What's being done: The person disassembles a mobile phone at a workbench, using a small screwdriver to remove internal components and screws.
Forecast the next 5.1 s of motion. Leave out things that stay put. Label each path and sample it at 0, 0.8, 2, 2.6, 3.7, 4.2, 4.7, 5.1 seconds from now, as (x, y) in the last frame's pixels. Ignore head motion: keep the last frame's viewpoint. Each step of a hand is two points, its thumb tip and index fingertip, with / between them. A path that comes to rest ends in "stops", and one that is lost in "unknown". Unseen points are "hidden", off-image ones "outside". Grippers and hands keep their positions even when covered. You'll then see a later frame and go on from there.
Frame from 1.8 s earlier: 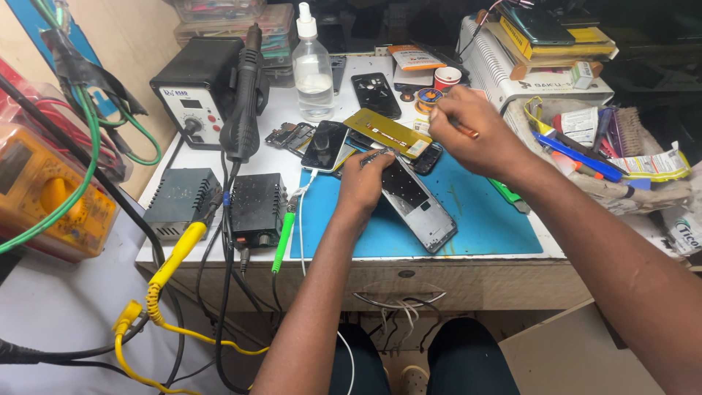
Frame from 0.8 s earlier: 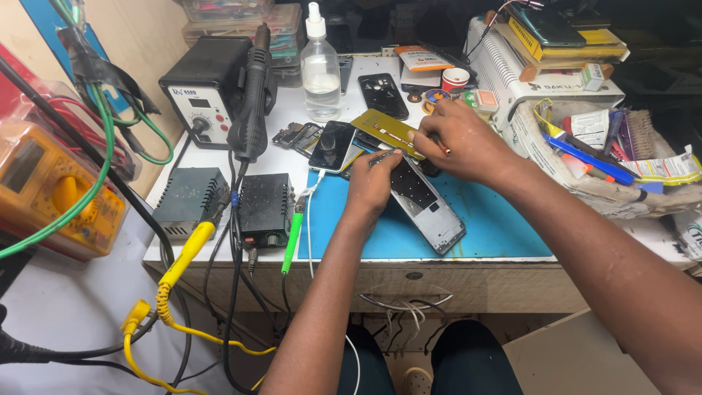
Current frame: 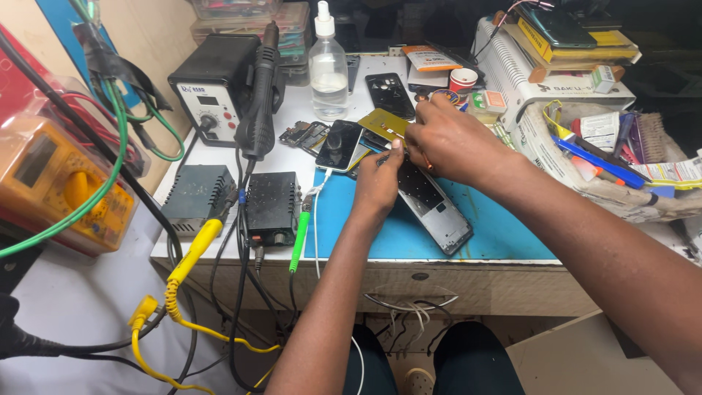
grey and black phone frame: (431, 205) (427, 204) (423, 205) (420, 206) (421, 204) (422, 206) (417, 212) (415, 214)
small orange screwdriver: (426, 162) (457, 171) (446, 183) (445, 186) (438, 177) (443, 175) (464, 168) hidden
right hand: (412, 150)/(416, 139) (434, 158)/(436, 135) (430, 173)/(435, 172) (429, 175)/(435, 174) (418, 168)/(425, 162) (420, 170)/(419, 161) (438, 150)/(429, 138) (416, 162)/(424, 148)

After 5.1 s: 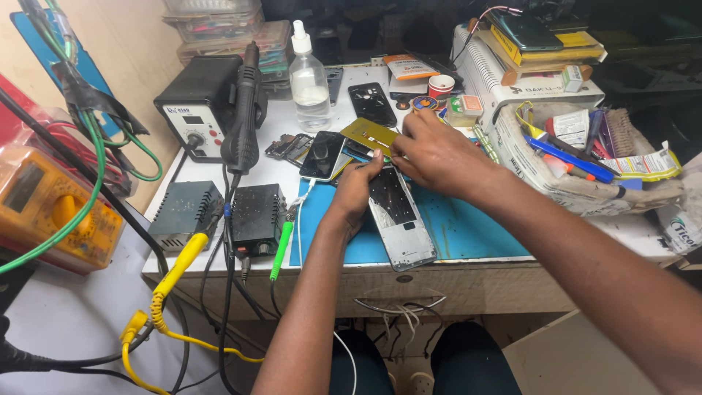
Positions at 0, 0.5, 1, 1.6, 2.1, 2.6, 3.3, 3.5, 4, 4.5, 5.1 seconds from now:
grey and black phone frame: (398, 215) (399, 215) (399, 216) (403, 205) (395, 202) (389, 215) (380, 219) (380, 219) (384, 224) (381, 221) (377, 218)
small orange screwdriver: hidden hidden hidden (457, 202) hidden hidden (460, 216) (452, 212) (448, 217) stops
left hand: (379, 149)/(396, 168) (379, 148)/(397, 169) (380, 150)/(397, 175) (370, 144)/(398, 156) (379, 149)/(384, 152) (421, 174)/(390, 168) (412, 205)/(385, 173) (409, 202)/(383, 170) (407, 199)/(378, 164) stops
right hand: (395, 165)/(402, 151) (402, 169)/(400, 157) (404, 172)/(396, 157) (426, 199)/(430, 195) (605, 348)/(587, 375) (639, 363)/(625, 372) (439, 212)/(441, 201) (432, 207)/(437, 206) (429, 208)/(434, 208) (423, 210)/(432, 207) (424, 210)/(428, 205)

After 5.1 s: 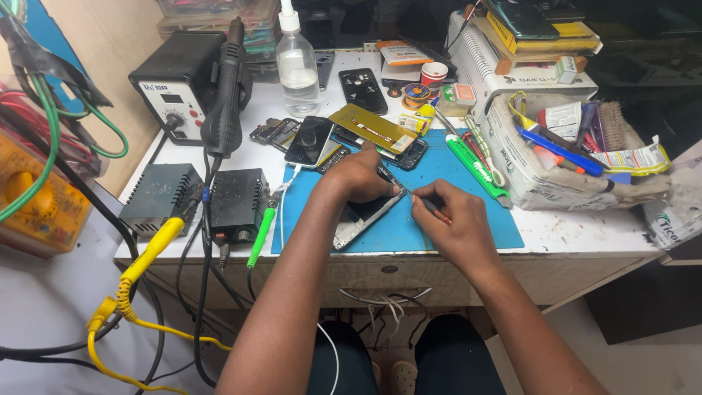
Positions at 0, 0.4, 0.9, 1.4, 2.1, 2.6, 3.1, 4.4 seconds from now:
small orange screwdriver: (433, 210) (431, 206) (428, 194) (433, 194) (439, 194) (453, 194) (436, 214) (437, 206)
left hand: (399, 194)/(370, 152) (400, 195)/(366, 153) (398, 192)/(366, 149) (399, 195)/(368, 151) (398, 194)/(368, 154) (398, 195)/(365, 149) (398, 194)/(359, 141) (399, 192)/(367, 151)
right hand: (413, 203)/(418, 198) (413, 202)/(413, 191) (407, 192)/(407, 184) (404, 194)/(403, 182) (411, 198)/(414, 188) (429, 185)/(418, 172) (421, 208)/(426, 203) (417, 199)/(424, 197)

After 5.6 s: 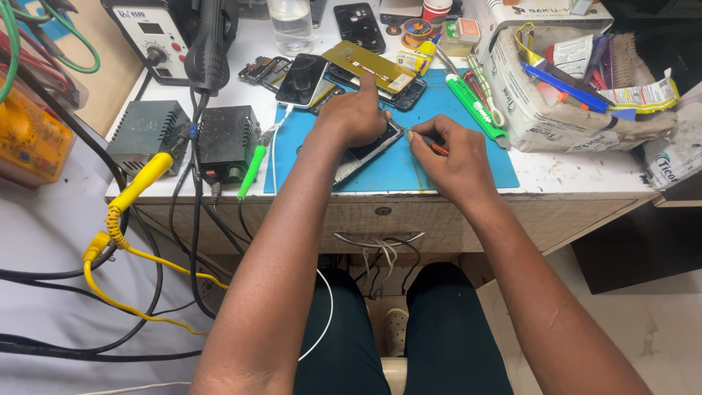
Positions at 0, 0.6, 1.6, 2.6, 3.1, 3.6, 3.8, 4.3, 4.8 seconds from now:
small orange screwdriver: (430, 144) (430, 141) hidden hidden hidden (449, 110) (427, 131) (440, 123) (454, 114)
left hand: (387, 116)/(362, 78) (389, 115)/(362, 88) (385, 116)/(360, 84) (389, 115)/(360, 86) (388, 117)/(360, 89) (390, 116)/(365, 95) (391, 114)/(365, 95) (382, 117)/(361, 90) (391, 116)/(366, 93)
right hand: (412, 137)/(419, 133) (411, 134)/(419, 133) (401, 123)/(405, 122) (402, 129)/(404, 121) (405, 131)/(407, 120) (418, 111)/(423, 101) (404, 131)/(404, 123) (401, 130)/(406, 117) (431, 102)/(434, 105)

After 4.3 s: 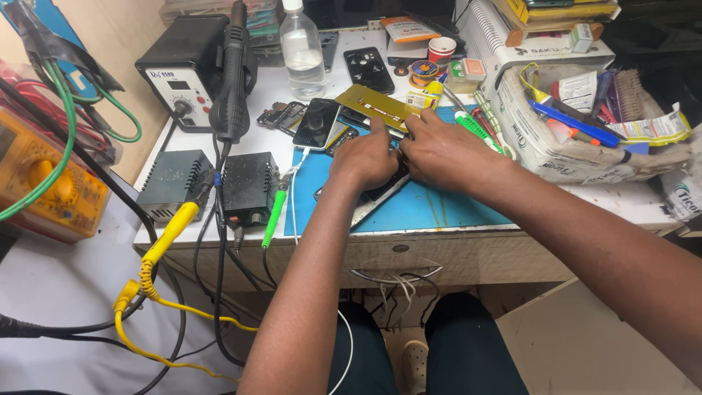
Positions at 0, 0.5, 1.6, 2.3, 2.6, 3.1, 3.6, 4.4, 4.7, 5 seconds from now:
grey and black phone frame: (376, 194) (378, 188) (384, 178) (376, 177) stops
small orange screwdriver: (449, 159) (462, 151) (460, 157) (440, 166) (440, 166) (435, 167) (423, 165) (428, 162) (435, 160) (435, 164)
left hand: (393, 154)/(372, 128) (401, 153)/(377, 131) (408, 192)/(374, 152) stops
right hand: (412, 166)/(416, 154) (440, 141)/(443, 142) (440, 153)/(438, 141) (419, 162)/(424, 159) (419, 161)/(423, 159) (414, 161)/(422, 160) (404, 160)/(414, 158) (408, 155)/(417, 153) (414, 155)/(415, 149) (415, 159)/(420, 153)

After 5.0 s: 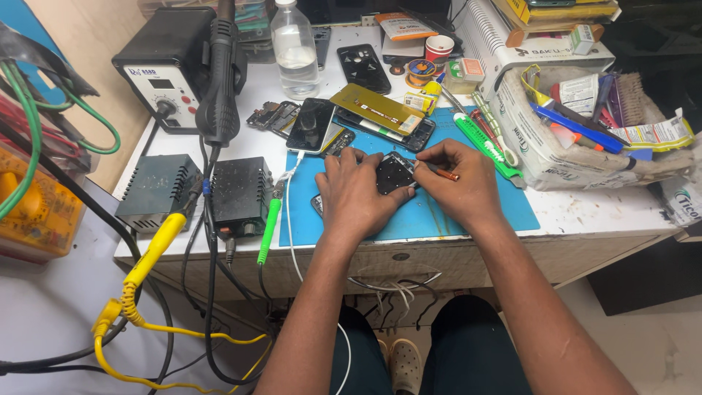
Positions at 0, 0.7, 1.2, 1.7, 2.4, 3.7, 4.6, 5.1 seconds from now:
grey and black phone frame: (380, 182) (379, 183) (378, 184) (381, 183) (382, 186) (382, 185) (405, 190) (428, 123)
small orange screwdriver: (440, 171) (434, 175) (430, 177) (432, 175) (431, 172) hidden (475, 167) hidden
left hand: (414, 197)/(380, 157) (412, 195)/(382, 159) (410, 194)/(381, 160) (410, 195)/(381, 158) (415, 198)/(385, 162) (415, 201)/(385, 163) (428, 219)/(417, 155) (428, 179)/(349, 153)
right hand: (419, 166)/(424, 159) (410, 169)/(418, 163) (409, 168)/(418, 165) (411, 167)/(419, 164) (409, 167)/(415, 159) (397, 159)/(404, 147) (439, 178)/(443, 168) (493, 129)/(478, 144)

